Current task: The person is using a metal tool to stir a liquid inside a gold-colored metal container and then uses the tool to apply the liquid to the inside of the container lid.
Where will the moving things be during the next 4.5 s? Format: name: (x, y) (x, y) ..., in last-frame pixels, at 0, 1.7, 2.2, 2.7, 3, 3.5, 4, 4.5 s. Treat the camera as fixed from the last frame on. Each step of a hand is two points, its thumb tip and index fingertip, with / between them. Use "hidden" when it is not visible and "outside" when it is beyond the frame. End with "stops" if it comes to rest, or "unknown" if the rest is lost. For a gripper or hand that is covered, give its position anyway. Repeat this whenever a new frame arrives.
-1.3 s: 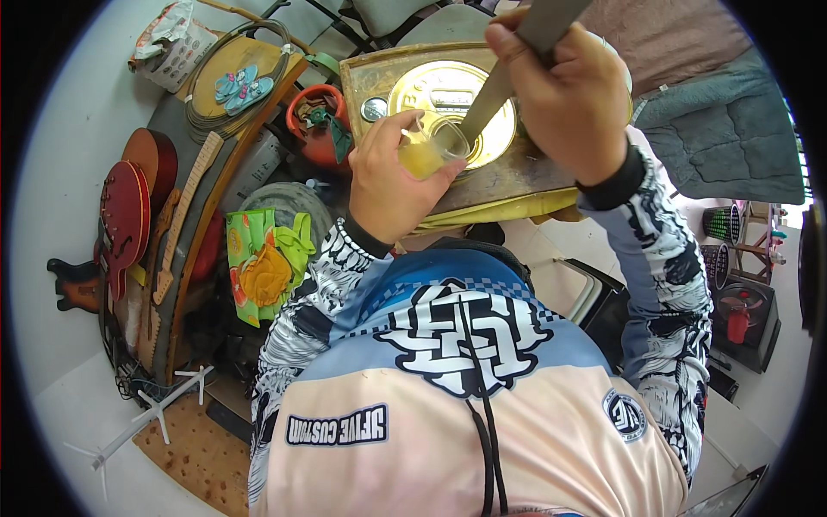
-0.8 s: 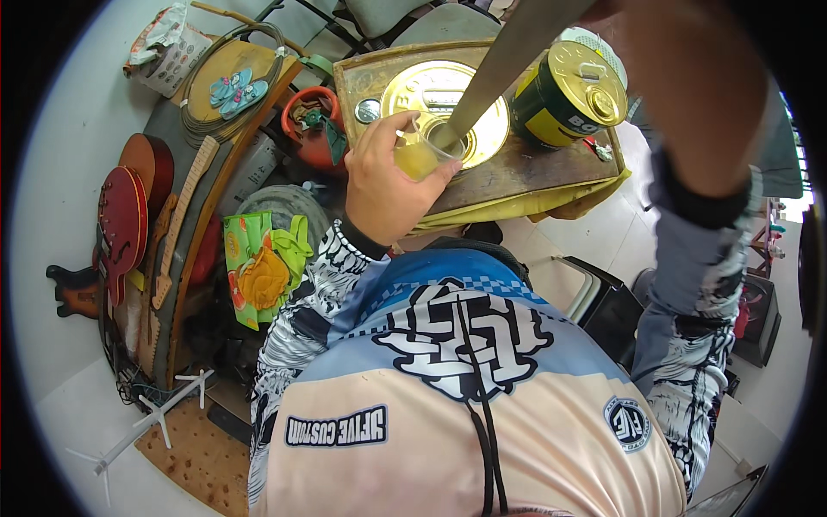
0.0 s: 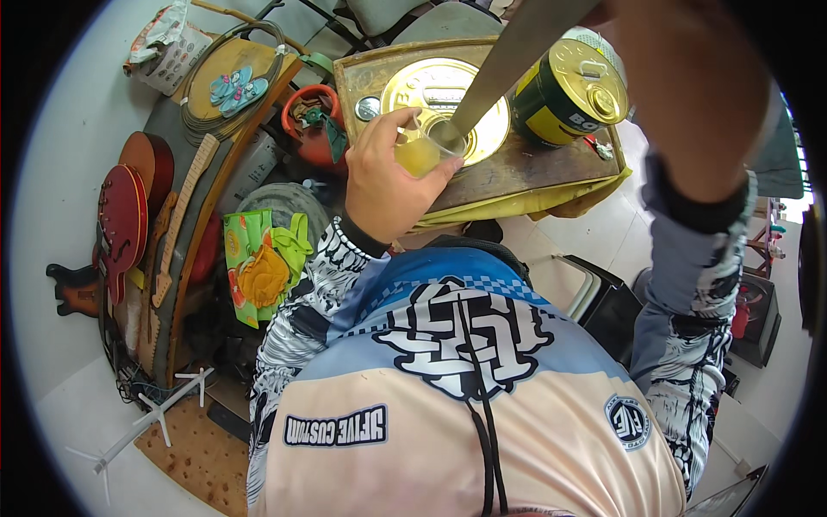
long flat metal strip: (519, 47) hidden (511, 48) (509, 44) (502, 52) (544, 37) (511, 55) (550, 48)

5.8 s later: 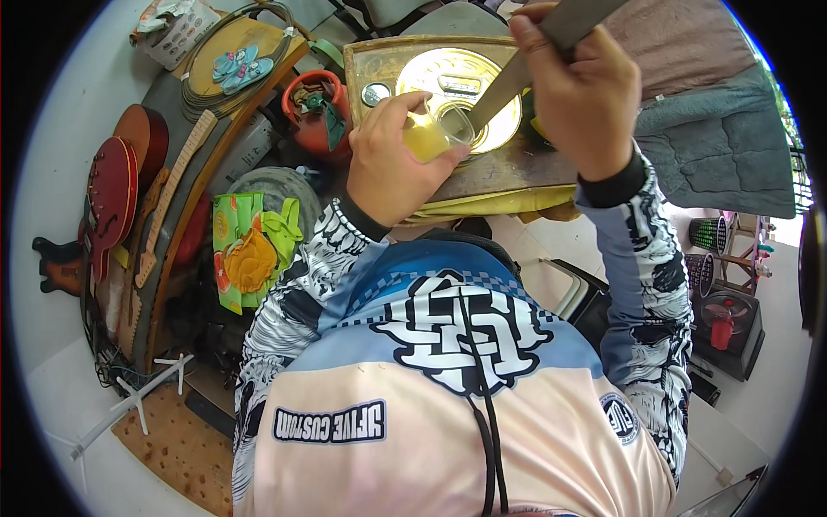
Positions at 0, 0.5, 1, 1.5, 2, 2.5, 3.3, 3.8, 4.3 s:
long flat metal strip: (539, 52) (588, 49) (539, 51) (529, 51) (518, 52) hidden hidden (528, 52) (561, 51)

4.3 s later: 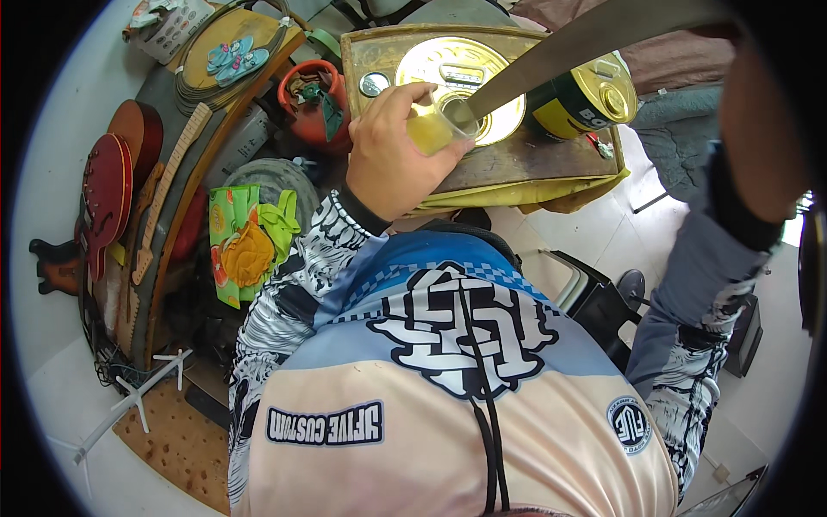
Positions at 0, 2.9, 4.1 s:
long flat metal strip: (579, 43) (565, 38) (542, 48)

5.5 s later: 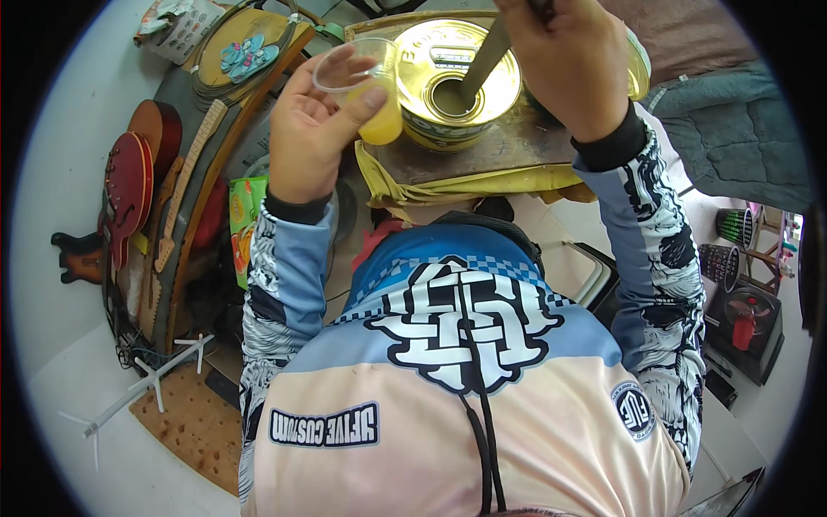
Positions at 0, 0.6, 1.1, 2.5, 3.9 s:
clear plastic cup of yellow liquid: (367, 93) (307, 107) (291, 108) (277, 113) (295, 95)
long flat metal strip: (504, 34) (502, 58) (548, 25) (560, 34) (437, 49)
left hand: (382, 94)/(355, 48) (284, 117)/(264, 55) (302, 130)/(276, 68) (292, 124)/(257, 75) (302, 99)/(296, 62)
right hand: outside (506, 5)/(520, 3) (533, 24)/(540, 18) (565, 434)/(604, 454) (400, 83)/(431, 51)

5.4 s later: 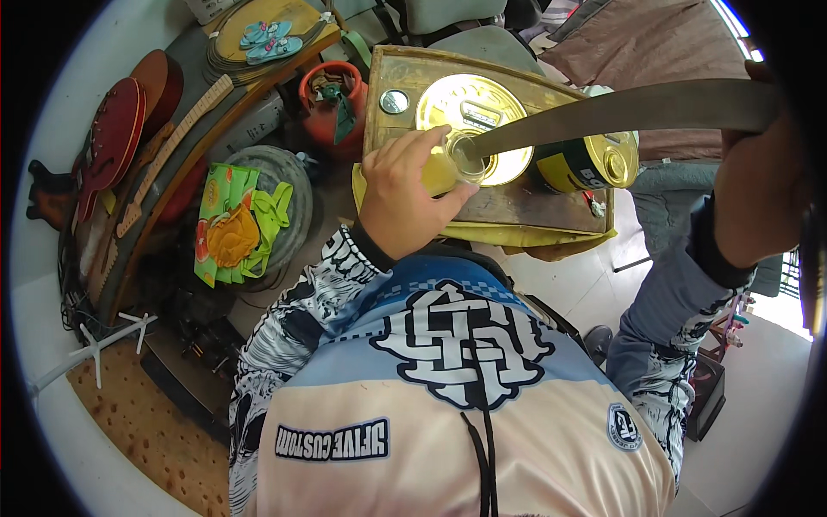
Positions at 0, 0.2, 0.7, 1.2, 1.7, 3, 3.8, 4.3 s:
long flat metal strip: (618, 110) (606, 116) (598, 106) (600, 130) (598, 123) (616, 138) (605, 126) (577, 124)
right hand: (749, 87)/(744, 69) (628, 81)/(605, 79) (637, 70)/(608, 66) (630, 89)/(606, 80) (637, 94)/(614, 87) (750, 119)/(713, 95) (758, 97)/(726, 83) (530, 115)/(534, 116)

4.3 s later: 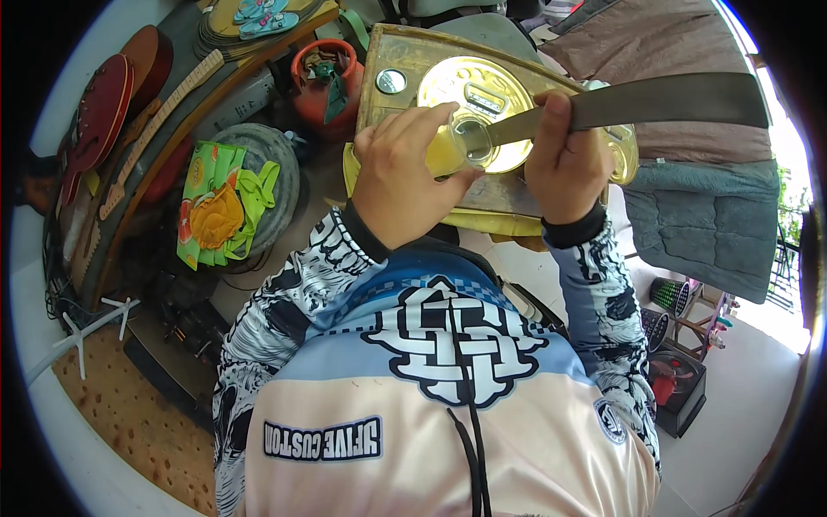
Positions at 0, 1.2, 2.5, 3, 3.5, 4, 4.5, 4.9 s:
clear plastic cup of yellow liquid: (456, 145) (447, 143) (457, 147) (439, 143) (429, 142) (411, 136) stops
long flat metal strip: (597, 107) (602, 100) (613, 118) (582, 100) (590, 119) (569, 178) (571, 215) (579, 210)
left hand: (469, 169)/(455, 110) (455, 165)/(440, 111) (466, 174)/(453, 118) (451, 164)/(438, 107) (444, 161)/(427, 101) (430, 159)/(410, 97) (427, 159)/(411, 95) unknown
right hand: (541, 96)/(545, 97) (566, 89)/(562, 92) (728, 105)/(752, 95) (533, 94)/(539, 103) (537, 108)/(544, 106) (517, 164)/(513, 138) (511, 185)/(515, 164) (520, 185)/(523, 165)

